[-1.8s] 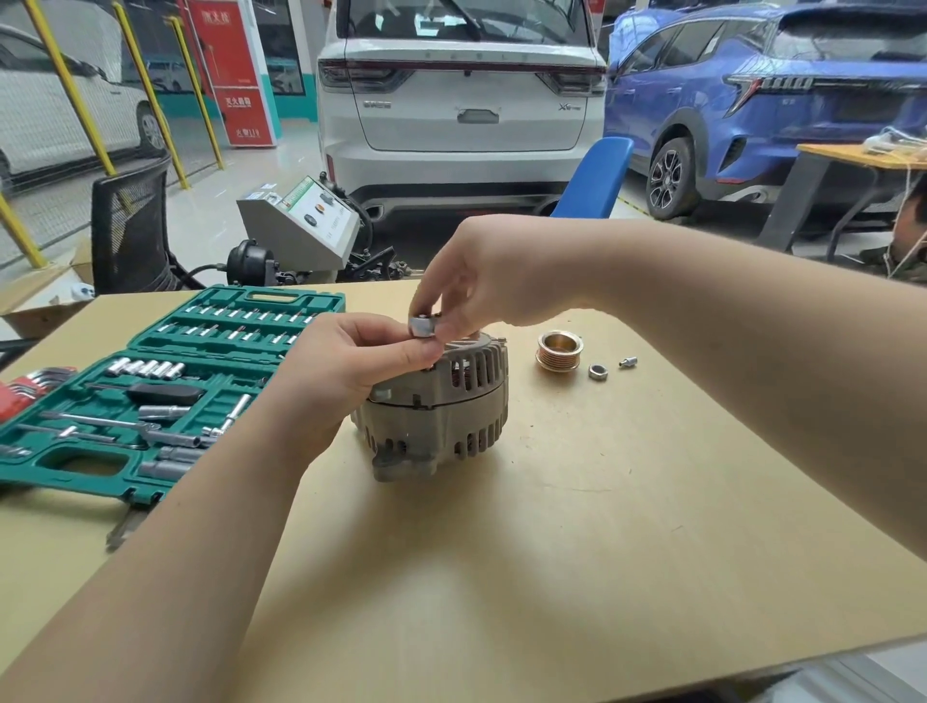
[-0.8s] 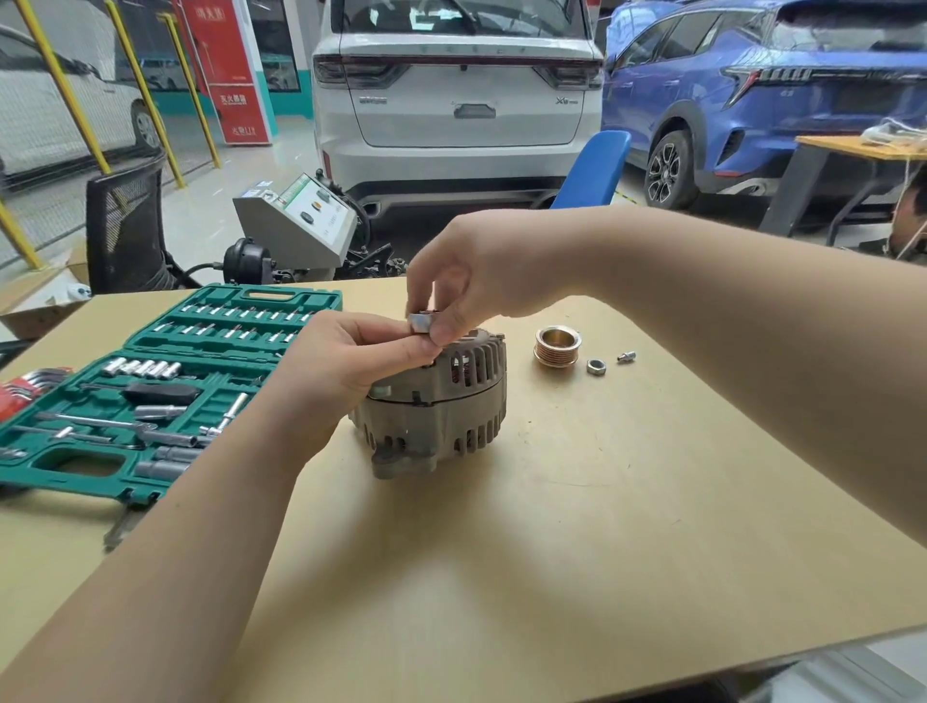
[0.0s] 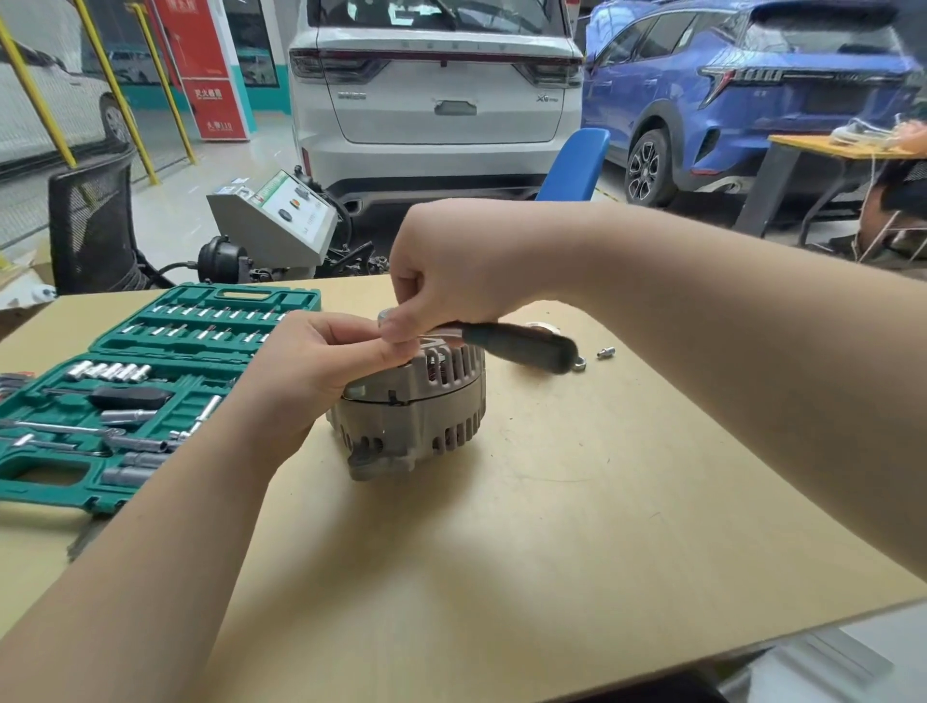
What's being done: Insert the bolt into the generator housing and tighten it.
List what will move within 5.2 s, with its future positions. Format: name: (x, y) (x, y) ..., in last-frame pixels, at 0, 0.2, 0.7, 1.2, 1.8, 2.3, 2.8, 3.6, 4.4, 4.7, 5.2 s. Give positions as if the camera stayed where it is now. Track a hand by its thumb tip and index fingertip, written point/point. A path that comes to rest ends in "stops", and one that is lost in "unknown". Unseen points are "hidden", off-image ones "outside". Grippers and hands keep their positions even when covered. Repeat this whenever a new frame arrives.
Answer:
ratchet wrench with green-black handle: (481, 336) (396, 319) (400, 321) (395, 321) (487, 309) (483, 320) (471, 332) (474, 309) (482, 325) (370, 324) (436, 307)
left hand: (411, 342)/(412, 338) (405, 338)/(413, 335) (412, 339)/(414, 332) (408, 343)/(413, 334) (414, 340)/(412, 334) (410, 341)/(410, 334) (408, 343)/(408, 336) (402, 345)/(405, 341) (392, 340)/(383, 357) (379, 337)/(377, 358) (380, 333)/(379, 352)
right hand: (385, 319)/(428, 319) (398, 321)/(377, 322) (398, 327)/(388, 326) (397, 328)/(391, 326) (377, 329)/(414, 328) (371, 328)/(416, 321) (366, 334)/(421, 319) (371, 336)/(378, 327) (373, 320)/(420, 322) (376, 333)/(370, 327) (359, 328)/(371, 332)

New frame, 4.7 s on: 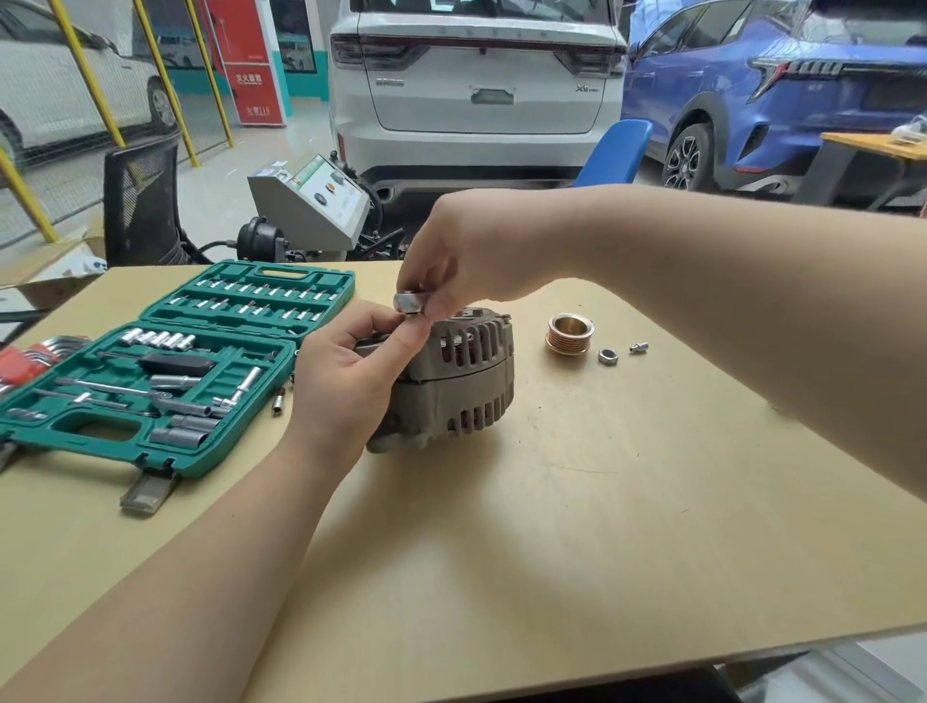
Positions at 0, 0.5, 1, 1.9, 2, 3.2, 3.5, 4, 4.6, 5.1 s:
ratchet wrench with green-black handle: (411, 303) (477, 289) (502, 292) (490, 291) (506, 294) (469, 289) (503, 291) (493, 292) (410, 302) (408, 302)
right hand: (417, 312)/(410, 306) (401, 306)/(412, 310) (397, 309)/(433, 308) (400, 318)/(417, 309) (392, 315)/(439, 308) (402, 311)/(418, 303) (392, 313)/(430, 307) (396, 312)/(420, 308) (415, 304)/(402, 301) (406, 308)/(399, 306)

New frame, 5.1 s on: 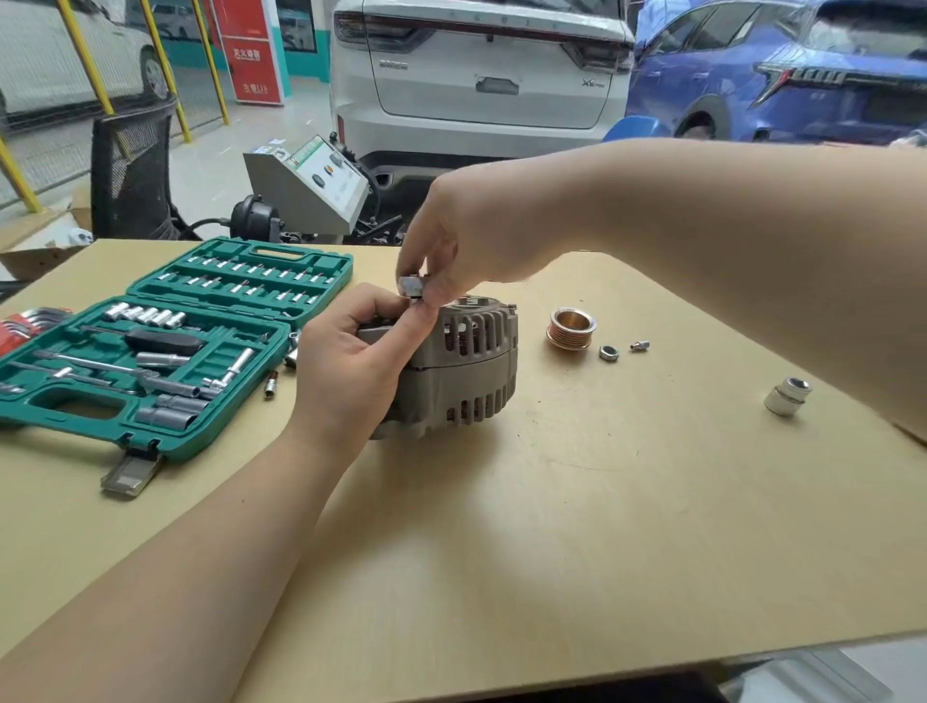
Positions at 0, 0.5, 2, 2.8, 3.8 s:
ratchet wrench with green-black handle: (413, 286) (515, 277) (419, 285) (414, 286) (518, 270)
right hand: (411, 291)/(403, 290) (404, 287)/(418, 296) (429, 271)/(414, 282) (412, 283)/(396, 287) (414, 292)/(437, 298)

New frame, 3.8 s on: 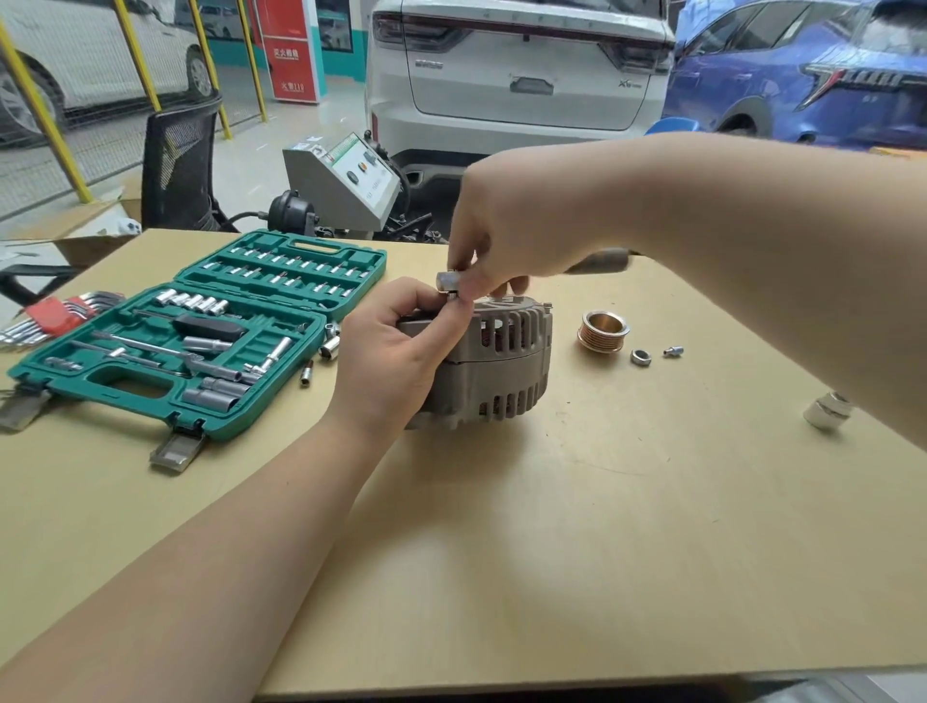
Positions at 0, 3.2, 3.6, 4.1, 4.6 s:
ratchet wrench with green-black handle: (558, 268) (549, 276) (538, 281) (580, 282) (455, 298)
left hand: (466, 292)/(456, 319) (467, 296)/(462, 313) (460, 303)/(458, 312) (467, 298)/(456, 317) (417, 298)/(443, 308)
right hand: (453, 287)/(475, 294) (448, 294)/(473, 285) (422, 288)/(478, 287) (425, 287)/(462, 298) (435, 275)/(465, 279)

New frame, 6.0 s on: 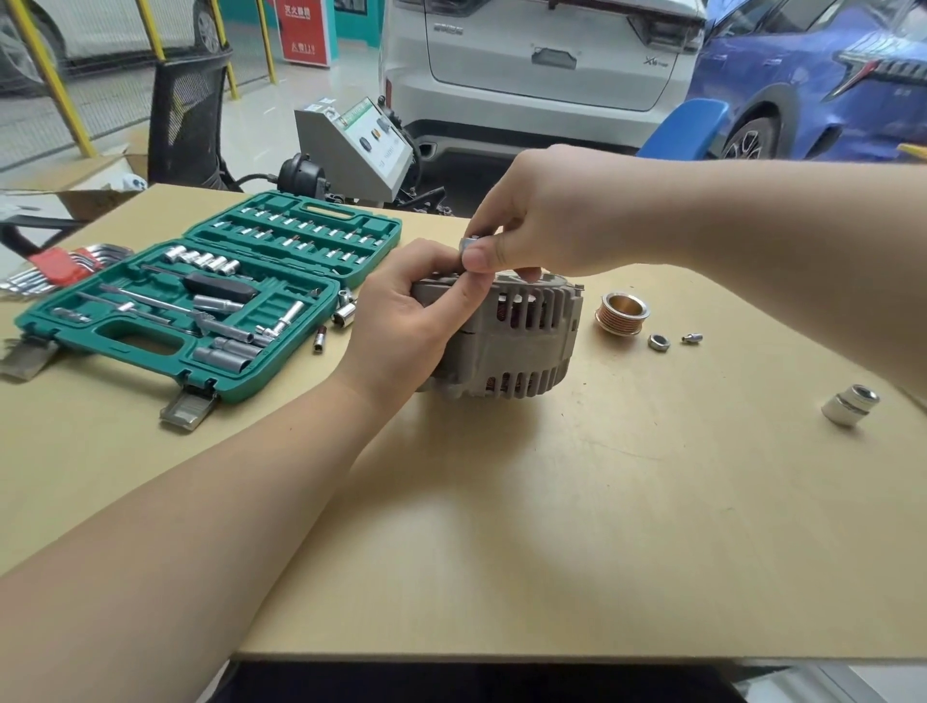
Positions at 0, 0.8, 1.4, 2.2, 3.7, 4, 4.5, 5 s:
grey metal generator housing: (501, 336) (496, 331) (483, 328) (486, 327) (480, 319) (473, 318) (475, 323) (506, 314)
ratchet wrench with green-black handle: (471, 248) (665, 343) (659, 393) hidden (667, 397) stops
left hand: (482, 265)/(481, 272) (474, 293)/(447, 226) (454, 270)/(443, 235) (449, 295)/(444, 257) (384, 262)/(389, 273) (388, 268)/(389, 274) (391, 247)/(425, 266) (428, 252)/(448, 262)
right hand: (453, 245)/(462, 258) (592, 253)/(589, 289) (579, 340)/(580, 322) (556, 331)/(555, 287) (532, 308)/(561, 274) (546, 307)/(562, 288) (464, 384)/(473, 276) (506, 375)/(544, 277)

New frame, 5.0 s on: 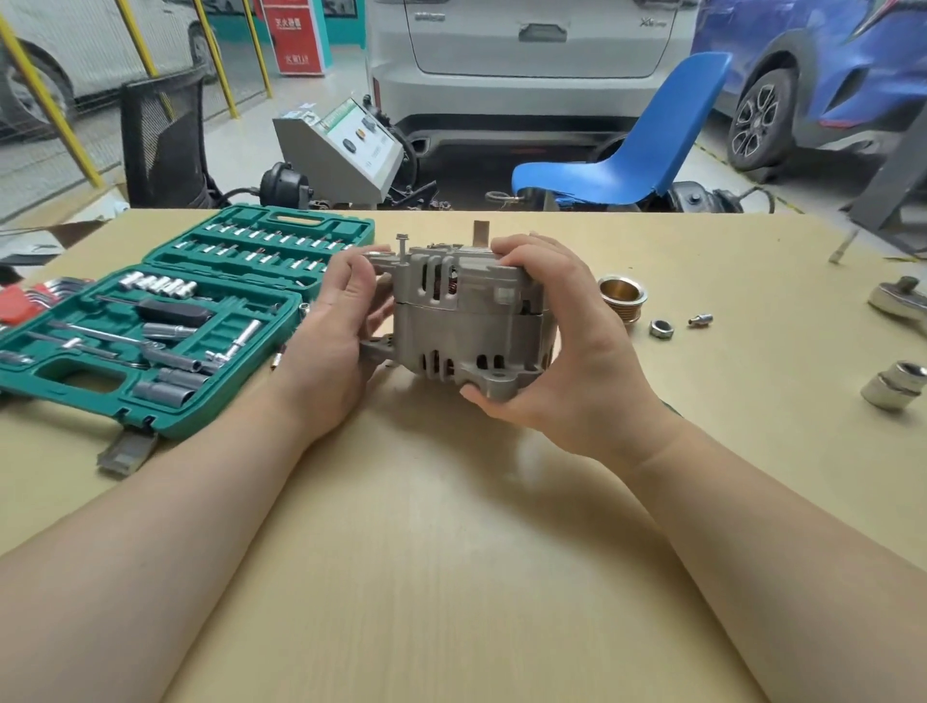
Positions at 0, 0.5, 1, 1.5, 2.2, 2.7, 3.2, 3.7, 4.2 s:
grey metal generator housing: (466, 316) (468, 310) (487, 320) (488, 323) (491, 376) (466, 373) stops
left hand: (370, 255)/(401, 263) (378, 260)/(399, 244) (396, 269)/(427, 250) (398, 267)/(420, 242) (478, 438)/(420, 234) (446, 401)/(402, 221) (404, 306)/(422, 274) (405, 310)/(433, 292) (407, 312)/(438, 294)
right hand: (470, 387)/(502, 271) (517, 355)/(537, 235) (570, 273)/(557, 231) (582, 243)/(546, 236) (585, 270)/(549, 271) (565, 282)/(532, 265) (575, 279)/(539, 278) (572, 283)/(533, 282) (556, 293)/(520, 291)

